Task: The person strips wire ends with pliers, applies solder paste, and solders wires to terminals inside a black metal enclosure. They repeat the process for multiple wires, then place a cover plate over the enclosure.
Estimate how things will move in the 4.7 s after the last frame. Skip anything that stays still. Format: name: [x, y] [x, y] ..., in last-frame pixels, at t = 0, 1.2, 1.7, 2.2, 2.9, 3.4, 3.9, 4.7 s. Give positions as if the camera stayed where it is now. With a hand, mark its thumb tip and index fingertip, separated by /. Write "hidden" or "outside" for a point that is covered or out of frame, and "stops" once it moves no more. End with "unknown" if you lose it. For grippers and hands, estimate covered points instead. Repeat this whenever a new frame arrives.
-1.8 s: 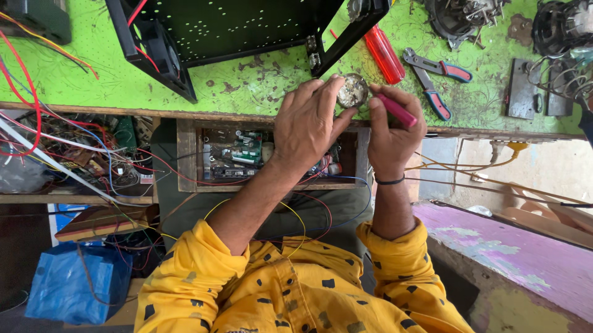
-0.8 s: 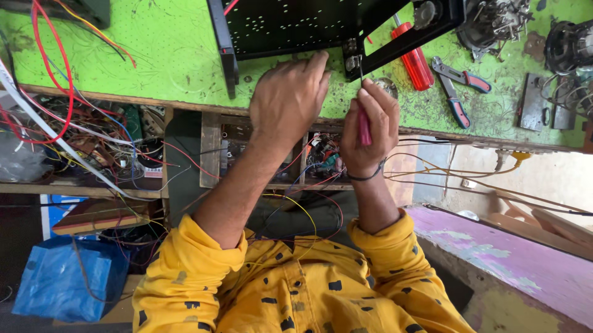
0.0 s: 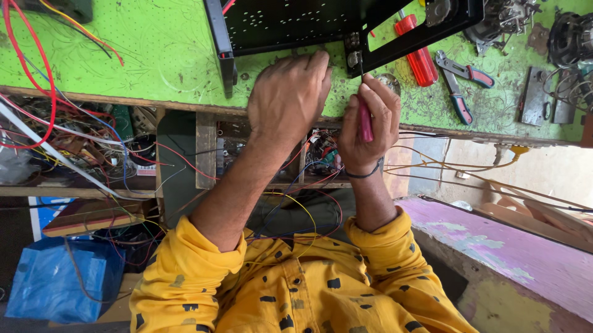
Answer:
small pink-handled screwdriver: [365, 118] [364, 118] [373, 118] [372, 113] [366, 114] [402, 158] [440, 38] [464, 38]
left hand: [329, 72]/[319, 63] [329, 75]/[319, 70] [330, 71]/[320, 68] [331, 72]/[319, 66] [329, 70]/[319, 65] [331, 73]/[318, 70] [321, 54]/[307, 61] [297, 180]/[295, 153]
right hand: [354, 95]/[363, 86] [356, 99]/[360, 86] [360, 95]/[371, 87] [359, 92]/[369, 82] [357, 93]/[361, 82] [385, 129]/[398, 122] [440, 50]/[469, 29] [290, 196]/[300, 168]

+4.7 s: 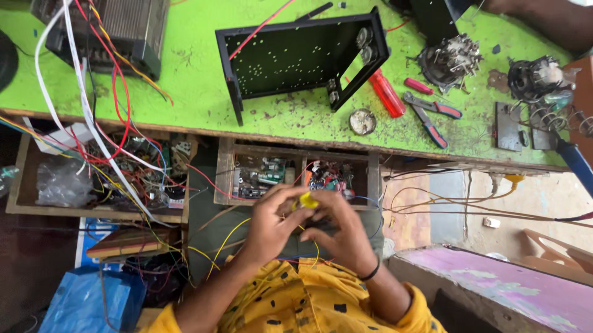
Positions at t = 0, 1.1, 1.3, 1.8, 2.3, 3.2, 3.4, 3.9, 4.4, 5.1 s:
yellow solder wire spool: [308, 200] [272, 224] [294, 146] [315, 129] [335, 131] hidden hidden hidden hidden [330, 124]
black metal enclosure: [292, 59] [292, 59] [292, 59] [292, 59] [310, 71] [326, 65] [327, 62] [324, 61] [323, 62] [306, 69]
left hand: [311, 213]/[308, 190] [296, 223]/[293, 213] [311, 137]/[311, 133] [330, 120]/[328, 103] [349, 121]/[343, 106] [357, 106]/[352, 100] [356, 106]/[353, 99] [357, 104]/[352, 98] [354, 105]/[351, 98] [338, 113]/[335, 97]
right hand: [306, 231]/[314, 204] [318, 211]/[314, 206] [343, 140]/[348, 134] [340, 126]/[350, 111] [351, 127]/[355, 124] [364, 100]/[369, 100] [363, 99]/[369, 101] [363, 98]/[368, 100] [362, 99]/[369, 102] [393, 125]/[398, 122]

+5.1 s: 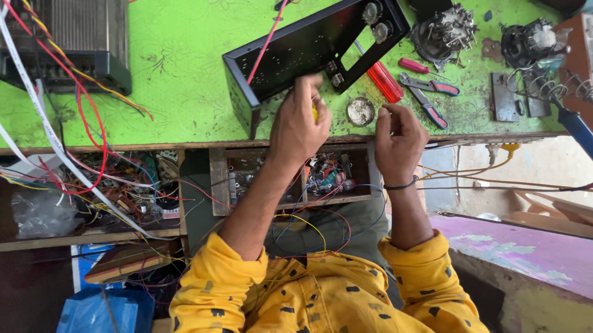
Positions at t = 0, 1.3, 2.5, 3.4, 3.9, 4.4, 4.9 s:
yellow solder wire spool: [314, 114] [299, 124] [271, 108] [314, 94] hidden hidden hidden
blue soldering iron: [577, 131] [577, 131] [577, 131] [572, 191] [438, 149] [447, 154] [423, 144]
round solder paste tin: [360, 111] [345, 114] [338, 120] stops
left hand: [321, 100]/[316, 84] [315, 117]/[307, 118] [297, 98]/[290, 100] [320, 80]/[318, 73] [326, 84]/[324, 72] [332, 86]/[329, 73] [339, 88]/[335, 69]
right hand: [379, 108]/[383, 104] [326, 139]/[341, 97] [543, 167]/[516, 151] outside [432, 140]/[457, 140] [451, 140]/[480, 133] [420, 127]/[452, 120]

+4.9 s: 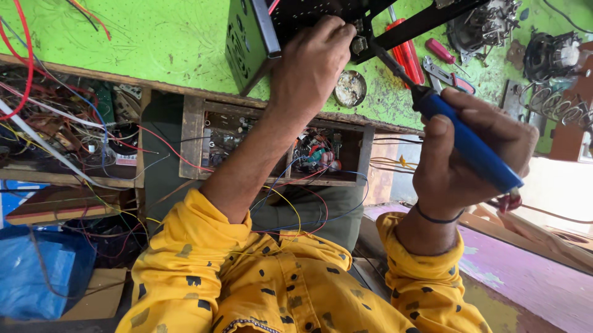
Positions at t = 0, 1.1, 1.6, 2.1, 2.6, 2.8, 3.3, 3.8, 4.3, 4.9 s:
blue soldering iron: [466, 142] [462, 117] [461, 113] [469, 111] [462, 106] [462, 106] [462, 108] [459, 110] [495, 165] outside
left hand: [348, 50]/[351, 25] [356, 54]/[357, 26] [358, 52]/[357, 26] [354, 52]/[356, 25] [351, 54]/[355, 25] [351, 53]/[354, 26] [350, 48]/[352, 24] [348, 47]/[352, 26] [347, 47]/[349, 22] [333, 37]/[338, 18]
right hand: [441, 118]/[476, 117] [433, 91]/[466, 92] [428, 87]/[460, 91] [431, 80]/[461, 78] [424, 80]/[452, 77] [425, 80]/[456, 76] [422, 82]/[452, 80] [421, 83]/[448, 81] [464, 136]/[497, 130] outside

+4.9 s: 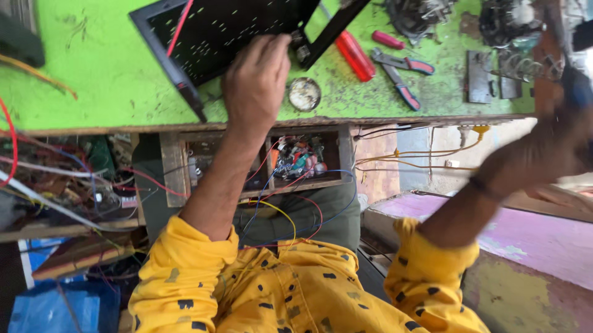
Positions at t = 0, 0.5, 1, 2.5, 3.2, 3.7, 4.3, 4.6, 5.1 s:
blue soldering iron: [576, 102] [557, 29] outside hidden hidden hidden hidden hidden hidden
yellow wire: [281, 211] [281, 211] [281, 211] [281, 211] [230, 217] [287, 231] [278, 191] [285, 201] [283, 191]
green wire: hidden hidden hidden [197, 315] [213, 299] [227, 285] [323, 204] [308, 207] [293, 182]
left hand: [284, 52]/[283, 35] [274, 49]/[273, 35] [299, 60]/[279, 50] [98, 243]/[82, 234] [209, 325]/[201, 320] [227, 266]/[233, 242] [296, 222]/[281, 243] [284, 226]/[271, 247] [271, 204]/[276, 215]
right hand: [591, 107]/[586, 89] [569, 13]/[579, 5] outside [389, 151]/[390, 142] [290, 262]/[287, 255] [384, 188]/[373, 194] [315, 210]/[293, 186] [294, 194]/[279, 180] [297, 186]/[288, 190]

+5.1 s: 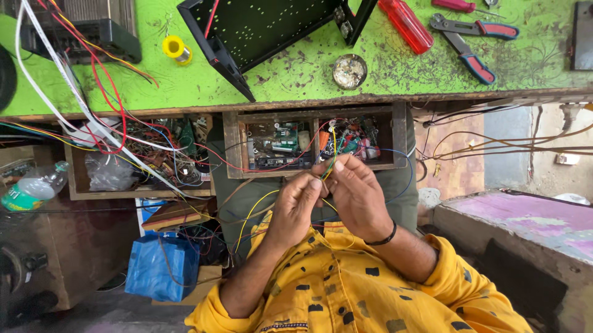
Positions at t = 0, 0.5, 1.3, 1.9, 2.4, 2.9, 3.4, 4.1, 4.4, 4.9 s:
yellow wire: [329, 171] [315, 195] [304, 207] [310, 187] [316, 204] [239, 235] stops
green wire: [336, 162] hidden hidden [286, 215] hidden hidden hidden hidden hidden hidden
blue wire: [410, 169] [410, 169] [410, 169] [385, 202] [317, 173] [345, 170] [313, 188] [309, 191] [309, 193] [323, 191]
left hand: [317, 182]/[323, 194] [308, 202]/[307, 189] [305, 212]/[307, 202] [276, 205]/[272, 188] [302, 204]/[301, 199] [336, 226]/[338, 222] [305, 194]/[299, 176] [304, 192]/[302, 181] [303, 193]/[303, 185] [292, 186]/[295, 180]
right hand: [342, 167]/[333, 170] [312, 211]/[315, 206] [317, 219]/[317, 220] [367, 136]/[365, 129] [355, 199]/[360, 201] [351, 173]/[343, 150] [320, 195]/[321, 186] [307, 206]/[311, 199] [308, 208]/[308, 203] [338, 180]/[344, 170]

